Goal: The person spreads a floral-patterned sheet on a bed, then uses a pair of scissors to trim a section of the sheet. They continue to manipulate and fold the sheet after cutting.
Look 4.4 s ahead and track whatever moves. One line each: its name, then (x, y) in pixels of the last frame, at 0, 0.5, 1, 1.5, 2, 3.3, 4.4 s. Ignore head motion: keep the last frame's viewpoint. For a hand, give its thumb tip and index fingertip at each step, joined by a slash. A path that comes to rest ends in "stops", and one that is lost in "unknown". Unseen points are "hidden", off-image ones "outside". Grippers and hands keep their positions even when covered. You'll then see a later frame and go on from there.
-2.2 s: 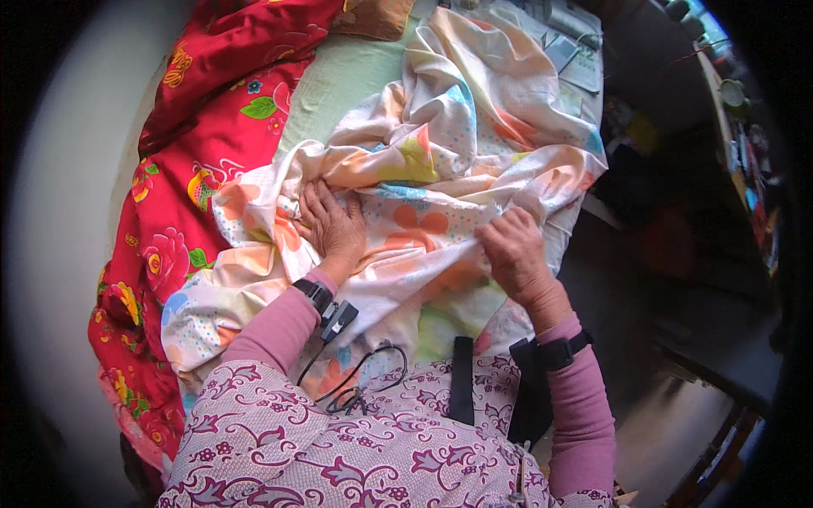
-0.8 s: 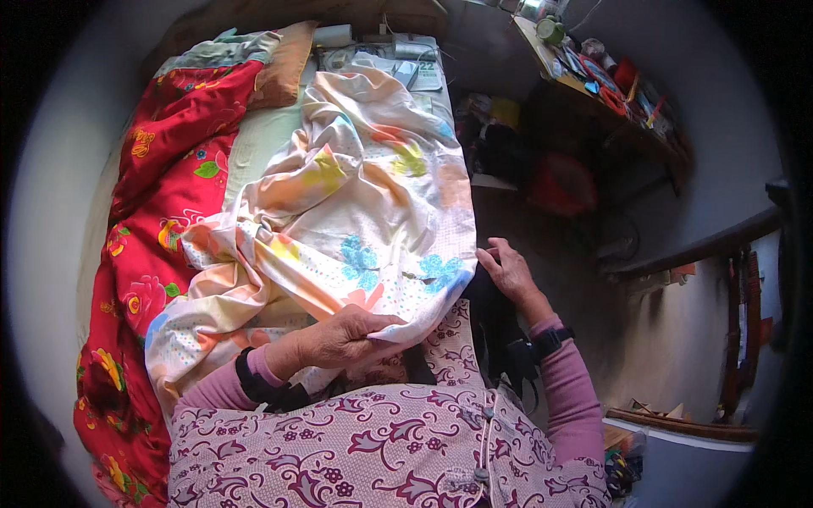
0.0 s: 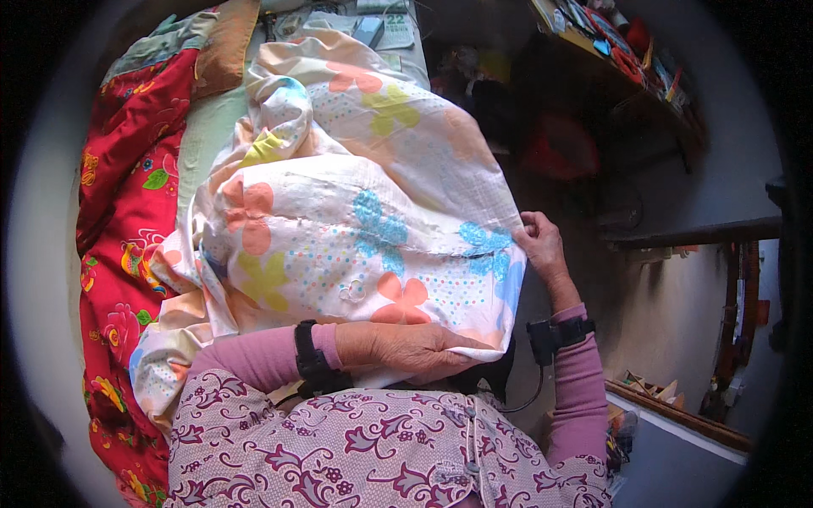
white floral-patterned sheet: (349, 216) (352, 219) (344, 220) (337, 228) (323, 229) (343, 225) (365, 217)
left hand: (471, 363)/(489, 360) (477, 379)/(488, 365) (466, 385)/(480, 367) (465, 375)/(468, 365) (350, 263)/(352, 245) (325, 273)/(311, 233) (436, 321)/(441, 317)
right hand: (511, 231)/(520, 217) (502, 277)/(500, 277) (504, 277)/(501, 278) (516, 279)/(512, 280) (500, 262)/(499, 255) (598, 335)/(610, 323) (557, 308)/(552, 311)

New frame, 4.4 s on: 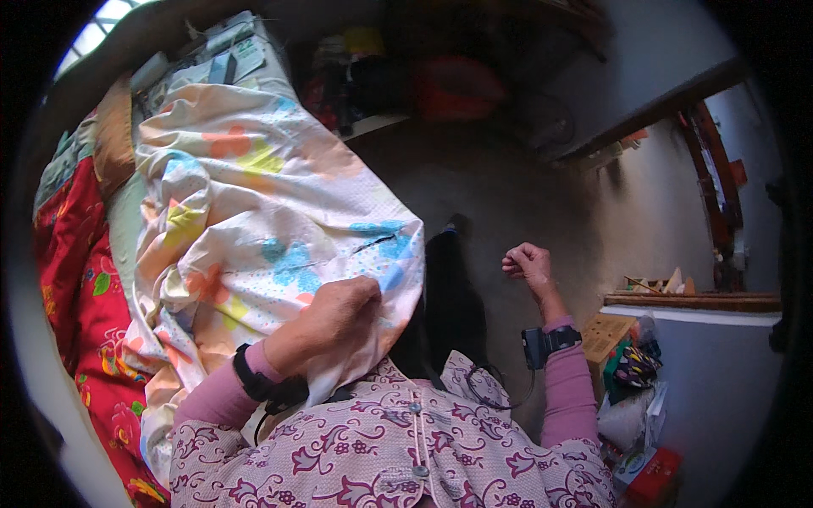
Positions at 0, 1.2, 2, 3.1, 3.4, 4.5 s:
white floral-patterned sheet: (260, 241) (259, 251) (260, 256) (256, 245) (250, 251) (238, 254)
left hand: (370, 312)/(372, 306) (363, 294)/(354, 279) (357, 328)/(372, 306) (318, 264)/(319, 242) (375, 250)/(384, 251) (350, 244)/(366, 239)
right hand: (508, 248)/(504, 253) (438, 221)/(436, 222) (444, 230)/(441, 238) (437, 225)/(431, 229) (411, 238)/(408, 236) (357, 296)/(364, 266)

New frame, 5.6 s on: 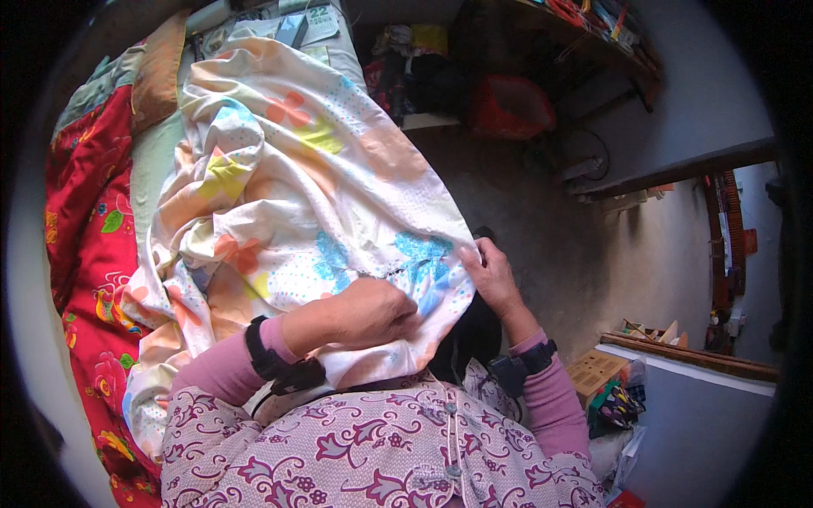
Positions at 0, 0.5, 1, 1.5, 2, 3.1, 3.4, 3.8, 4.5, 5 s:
left hand: (406, 326)/(399, 317) (423, 293)/(412, 248) (424, 282)/(420, 246) (438, 258)/(438, 251) (439, 256)/(436, 250) (429, 250)/(425, 252) (428, 248)/(424, 252) (422, 240)/(418, 246) (437, 236)/(441, 253) (420, 259)/(432, 247)
right hand: (460, 254)/(468, 253) (464, 249)/(468, 253) (471, 243)/(466, 255) (469, 241)/(462, 252) (458, 249)/(453, 249) (452, 249)/(443, 243) (451, 248)/(443, 243) (463, 248)/(458, 245) (418, 282)/(424, 266) (454, 254)/(453, 247)

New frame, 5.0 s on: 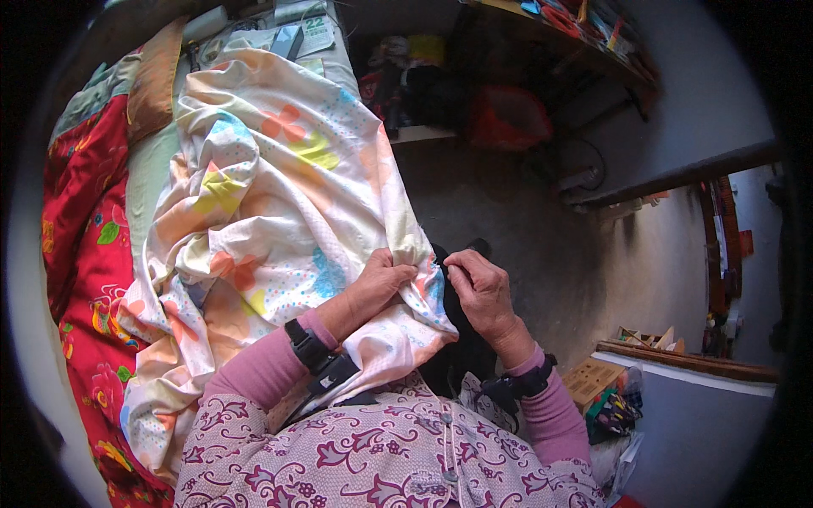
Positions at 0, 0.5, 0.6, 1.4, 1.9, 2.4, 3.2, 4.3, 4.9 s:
white floral-patterned sheet: (292, 237) (285, 229) (287, 228) (300, 240) (294, 241) (297, 242) (295, 241) (296, 241) (294, 221)
left hand: (415, 275)/(428, 263) (419, 251)/(412, 261) (429, 245)/(416, 257) (430, 344)/(440, 326) (429, 346)/(440, 333) (424, 320)/(436, 310) (417, 289)/(408, 263) (429, 314)/(423, 258) (413, 221)/(408, 208)
right hand: (449, 271)/(449, 264) (432, 278)/(444, 262) (424, 286)/(440, 260) (468, 262)/(480, 242) (454, 251)/(462, 261) (463, 260)/(463, 251) (444, 272)/(446, 268) (453, 311)/(457, 297) (546, 193)/(546, 188)

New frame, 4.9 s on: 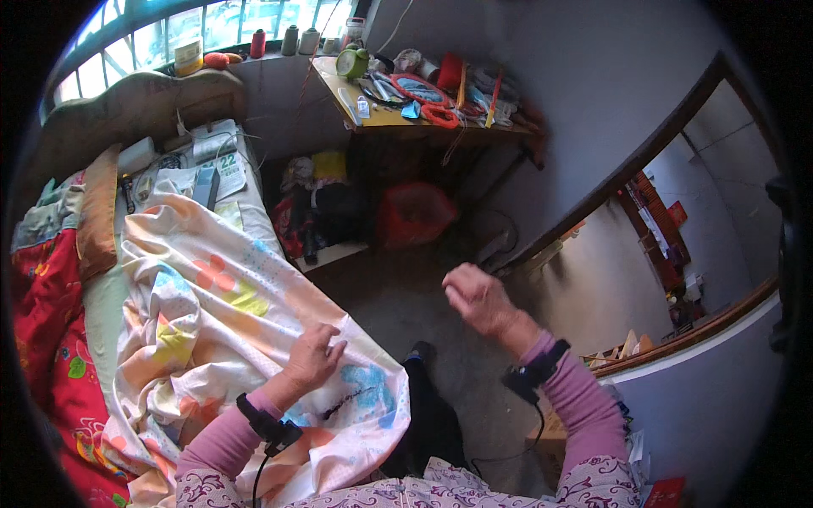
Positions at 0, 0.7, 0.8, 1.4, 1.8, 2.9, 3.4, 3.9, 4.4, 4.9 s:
white floral-patterned sheet: (241, 362) (230, 312) (231, 308) (227, 290) (227, 293) (244, 359) (251, 373) stops
orange-handled scissors: hidden hidden hidden hidden hidden (466, 367) (431, 397) (440, 385) (403, 363) (412, 374)
left hand: (342, 345)/(335, 334) (308, 290)/(308, 289) (307, 291)/(307, 289) (307, 300)/(307, 292) (309, 301)/(308, 292) (318, 314)/(319, 305) (384, 418)/(384, 406) (393, 419)/(396, 406) (361, 396)/(355, 385) (340, 414)/(329, 408)
right hand: (449, 291)/(449, 286) (483, 108)/(481, 105) (487, 103)/(484, 100) (489, 112)/(492, 105) (490, 114)/(499, 110) (461, 368)/(466, 360) (431, 414)/(447, 398) (426, 396)/(447, 392) (398, 370)/(408, 363) (408, 381)/(418, 374)

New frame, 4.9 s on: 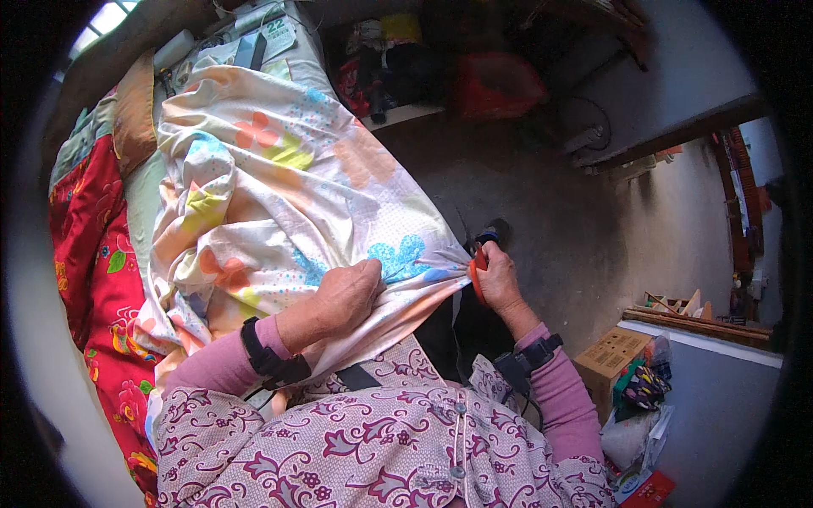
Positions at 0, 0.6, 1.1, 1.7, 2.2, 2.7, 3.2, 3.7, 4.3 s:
orange-handled scissors: (474, 254) (471, 288) (473, 304) (476, 301) (460, 296) (549, 214) (472, 228) (502, 245) (450, 232)
left hand: (380, 289)/(369, 279) (403, 274)/(400, 270) (403, 275)/(399, 269) (404, 276)/(404, 263) (408, 285)/(410, 270) (410, 288)/(406, 281) (418, 288)/(426, 261) (418, 332)/(420, 319) (420, 279)/(417, 253)
right hand: (468, 262)/(480, 256) (468, 307)/(491, 292) (477, 325)/(494, 306) (477, 323)/(495, 303) (453, 309)/(475, 303) (533, 227)/(524, 246) (454, 244)/(471, 243) (487, 250)/(503, 248) (440, 250)/(453, 242)

